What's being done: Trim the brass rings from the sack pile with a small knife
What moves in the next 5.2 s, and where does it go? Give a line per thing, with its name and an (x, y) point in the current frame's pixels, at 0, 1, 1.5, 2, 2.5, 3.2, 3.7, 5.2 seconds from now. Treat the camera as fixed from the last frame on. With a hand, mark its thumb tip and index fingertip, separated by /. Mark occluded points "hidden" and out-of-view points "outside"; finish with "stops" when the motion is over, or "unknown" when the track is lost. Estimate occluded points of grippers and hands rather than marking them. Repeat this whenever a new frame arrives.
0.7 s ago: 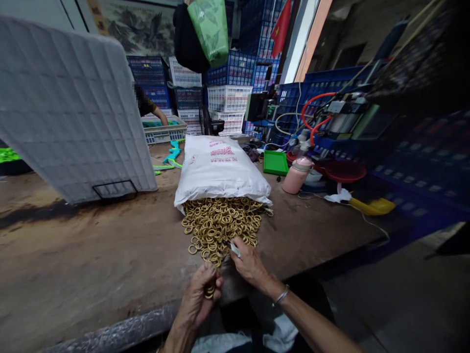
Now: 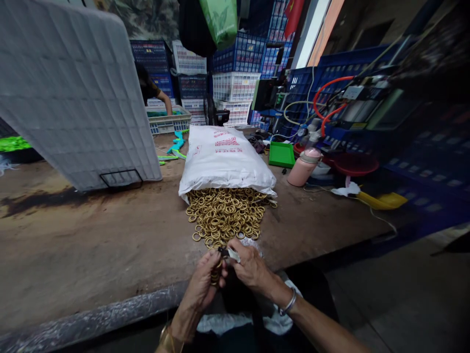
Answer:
small knife with white handle: (231, 254) (238, 263) (235, 264) (238, 238) (247, 243) (245, 252) (239, 257) (232, 236)
handful of brass rings: (215, 276) (226, 285) (232, 289) (235, 303) hidden hidden hidden hidden
brass ring: (222, 253) (227, 267) (229, 269) hidden hidden hidden hidden hidden
left hand: (221, 253)/(223, 257) (226, 266)/(227, 273) (234, 272)/(234, 284) (237, 293)/(238, 293) (250, 296)/(249, 301) (233, 265)/(233, 271) (234, 266)/(233, 275) (221, 263)/(226, 272)
right hand: (230, 256)/(227, 254) (234, 263)/(233, 270) (245, 271)/(238, 266) (245, 243)/(242, 239) (244, 249)/(245, 253) (237, 260)/(237, 266) (231, 262)/(235, 270) (238, 241)/(233, 238)

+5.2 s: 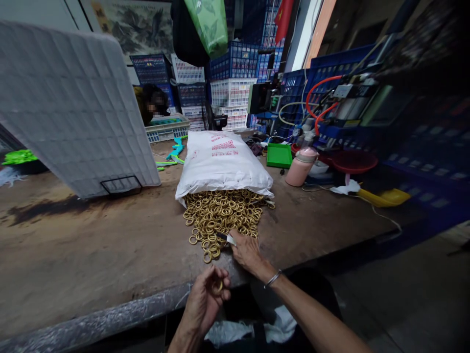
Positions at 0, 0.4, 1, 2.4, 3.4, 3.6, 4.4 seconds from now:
small knife with white handle: (228, 238) (241, 242) (240, 251) (236, 242) (239, 248) (235, 254) (238, 259)
handful of brass rings: (218, 286) hidden hidden (222, 298) hidden hidden hidden
brass ring: hidden (230, 252) (230, 267) (227, 273) hidden hidden hidden
left hand: (215, 264)/(220, 274) (224, 263)/(223, 258) (228, 270)/(233, 270) (227, 269)/(234, 280) (230, 273)/(233, 267) (228, 268)/(232, 271) (221, 261)/(224, 270)
right hand: (235, 243)/(230, 240) (235, 248)/(234, 253) (233, 259)/(236, 268) (240, 247)/(237, 244) (232, 261)/(234, 268) stops

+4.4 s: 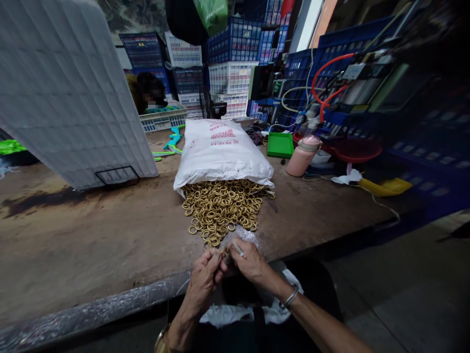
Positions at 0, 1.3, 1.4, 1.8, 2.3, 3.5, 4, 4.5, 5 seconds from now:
small knife with white handle: (237, 248) (225, 256) (231, 240) (232, 222) (239, 239) (232, 249) (233, 246) (229, 251) (208, 243)
handful of brass rings: hidden hidden hidden (210, 285) hidden hidden hidden hidden (178, 283)
brass ring: (224, 252) (215, 257) (222, 259) hidden hidden hidden hidden hidden hidden
brass ring: hidden hidden hidden hidden (230, 248) (220, 261) (220, 258) (216, 263) hidden
left hand: (221, 251)/(224, 259) (220, 257)/(221, 266) (221, 261)/(224, 268) (215, 260)/(218, 268) (220, 258)/(220, 255) (220, 258)/(223, 274) (215, 259)/(218, 267) (214, 262)/(214, 274) (180, 260)/(185, 257)
right hand: (230, 248)/(232, 257) (237, 260)/(229, 253) (241, 249)/(235, 242) (234, 226)/(236, 224) (236, 244)/(236, 248) (224, 254)/(228, 262) (226, 249)/(226, 260) (236, 258)/(231, 257) (213, 248)/(208, 242)

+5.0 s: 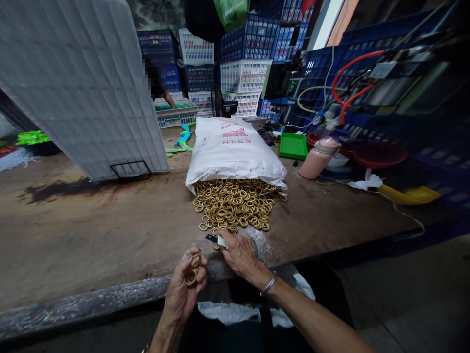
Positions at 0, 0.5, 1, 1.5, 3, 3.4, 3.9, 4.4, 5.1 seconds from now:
small knife with white handle: (218, 240) (214, 243) (241, 233) (246, 235) (239, 243) (239, 241) (240, 251) (240, 241) (215, 240)
brass ring: hidden hidden (229, 243) (233, 252) (227, 249) (228, 250) (228, 249) (231, 260) hidden
left hand: (193, 255)/(198, 252) (198, 253)/(200, 255) (221, 248)/(220, 244) (233, 254)/(232, 249) (232, 256)/(232, 260) (228, 252)/(230, 262) (227, 249)/(227, 258) (228, 258)/(230, 267) (189, 255)/(191, 257)
right hand: (223, 245)/(219, 239) (225, 247)/(219, 243) (231, 242)/(233, 246) (237, 251)/(239, 250) (231, 246)/(232, 250) (231, 245)/(234, 251) (237, 252)/(237, 258) (247, 251)/(241, 245) (220, 245)/(220, 240)

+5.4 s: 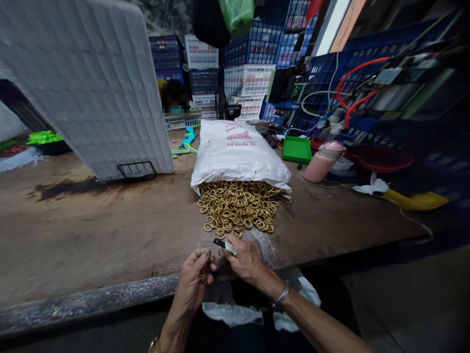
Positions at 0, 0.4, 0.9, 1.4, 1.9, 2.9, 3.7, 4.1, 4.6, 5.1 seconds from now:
small knife with white handle: (226, 245) (237, 247) (239, 249) (238, 245) (231, 257) (234, 240) (240, 238) (238, 240) stops
left hand: (210, 252)/(209, 255) (225, 253)/(225, 263) (230, 254)/(229, 268) (225, 257)/(225, 265) (224, 253)/(222, 260) (213, 254)/(216, 250) (222, 244)/(221, 246) (222, 245)/(220, 253) (226, 247)/(226, 252) (226, 246)/(225, 255)
right hand: (228, 251)/(226, 248) (229, 250)/(231, 256) (230, 251)/(232, 256) (229, 249)/(230, 256) (238, 264)/(231, 263) (240, 245)/(238, 240) (233, 246)/(234, 251) (230, 242)/(231, 248) (227, 241)/(231, 252) (229, 241)/(229, 248)

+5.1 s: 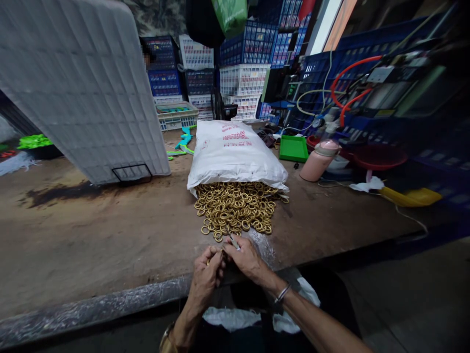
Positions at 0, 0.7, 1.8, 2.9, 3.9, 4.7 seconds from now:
small knife with white handle: (234, 242) (236, 240) (227, 255) (236, 239) (235, 244) (234, 237)
brass ring: hidden hidden hidden (230, 240) (223, 256) (222, 250)
left hand: (223, 250)/(223, 258) (222, 252)/(222, 260) (216, 252)/(217, 259) (213, 259)/(214, 269) (222, 256)/(224, 267) (216, 251)/(221, 258)
right hand: (227, 244)/(226, 251) (225, 242)/(227, 253) (235, 264)/(228, 263) (236, 245)/(235, 249) (228, 246)/(230, 256) (222, 247)/(224, 254)

